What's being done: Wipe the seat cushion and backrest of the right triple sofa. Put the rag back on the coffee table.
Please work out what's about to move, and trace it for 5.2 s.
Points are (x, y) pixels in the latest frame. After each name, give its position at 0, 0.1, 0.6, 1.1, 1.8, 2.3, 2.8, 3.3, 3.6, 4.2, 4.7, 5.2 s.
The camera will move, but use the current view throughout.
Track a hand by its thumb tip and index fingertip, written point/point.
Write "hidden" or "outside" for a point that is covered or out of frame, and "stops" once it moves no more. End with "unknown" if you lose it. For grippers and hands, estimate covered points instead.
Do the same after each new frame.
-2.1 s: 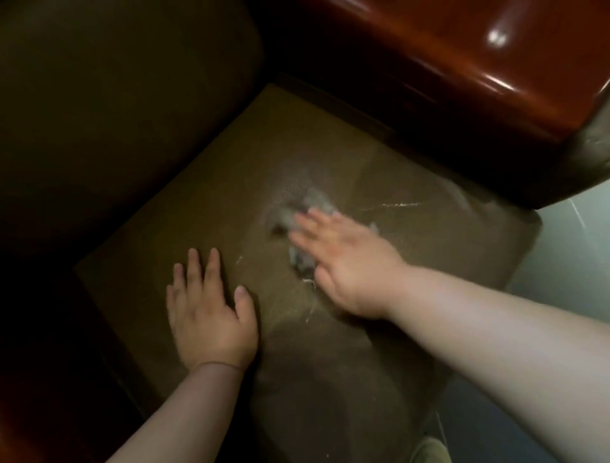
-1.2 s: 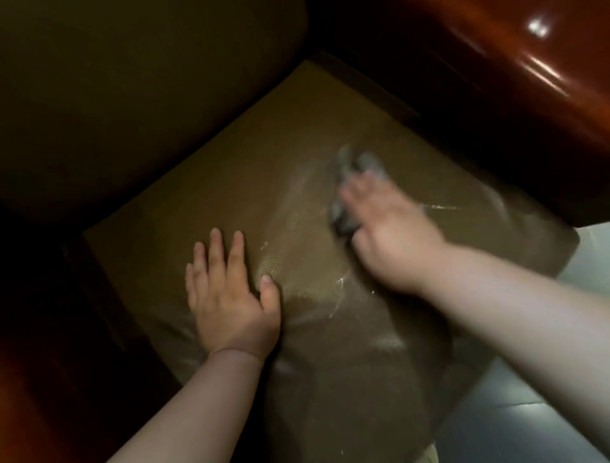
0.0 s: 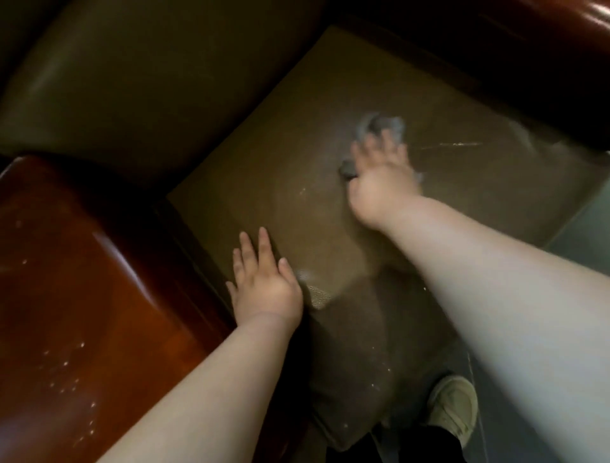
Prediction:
gray cleaning rag: (377, 148) (297, 210) (342, 317) (331, 383) (477, 260) (539, 204) (536, 214) (518, 203) (543, 194) outside hidden hidden
left hand: (281, 255)/(257, 225) (273, 258)/(255, 234) (285, 330)/(277, 323) (289, 336)/(271, 317) (335, 334)/(324, 271) (429, 231)/(418, 189) (434, 195)/(416, 155) (493, 175)/(489, 137) (492, 181)/(494, 138) (424, 334)/(426, 310) unknown
right hand: (349, 173)/(350, 130) (291, 237)/(273, 198) (341, 357)/(323, 317) (342, 444)/(319, 395) (442, 286)/(463, 244) (500, 233)/(521, 199) (505, 244)/(519, 207) (520, 243)/(513, 202) (511, 232)/(523, 191) outside unknown

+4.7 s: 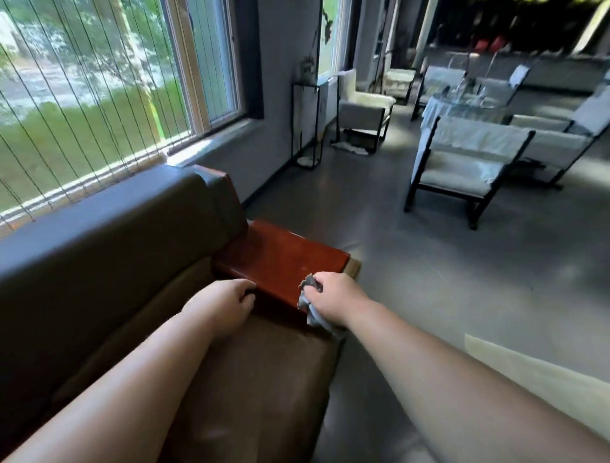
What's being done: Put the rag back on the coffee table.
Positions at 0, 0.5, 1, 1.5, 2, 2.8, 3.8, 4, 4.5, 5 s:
gray cleaning rag: (315, 305) (475, 231) outside hidden hidden hidden hidden hidden hidden hidden
left hand: (254, 294)/(256, 283) (379, 180)/(375, 177) outside unknown
right hand: (306, 287)/(311, 298) (470, 197)/(469, 213) outside unknown

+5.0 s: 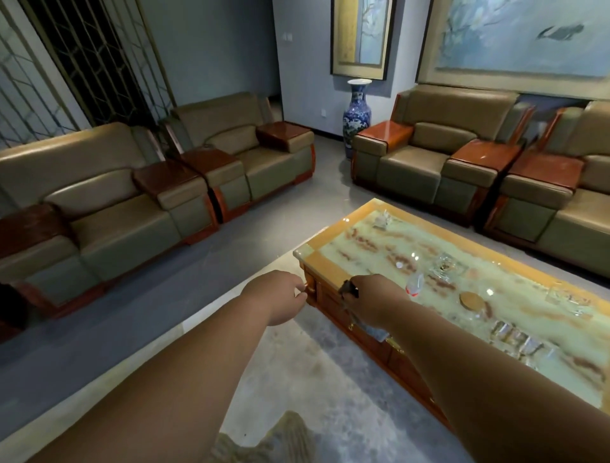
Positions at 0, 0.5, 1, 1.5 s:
gray cleaning rag: (362, 315) (354, 255) (343, 227) (359, 226)
left hand: (306, 292)/(304, 290) (317, 231)/(318, 235) (322, 209)/(324, 212) (337, 210)/(338, 214)
right hand: (342, 291)/(353, 299) (344, 241)/(349, 245) (339, 215)/(343, 220) (357, 214)/(360, 222)

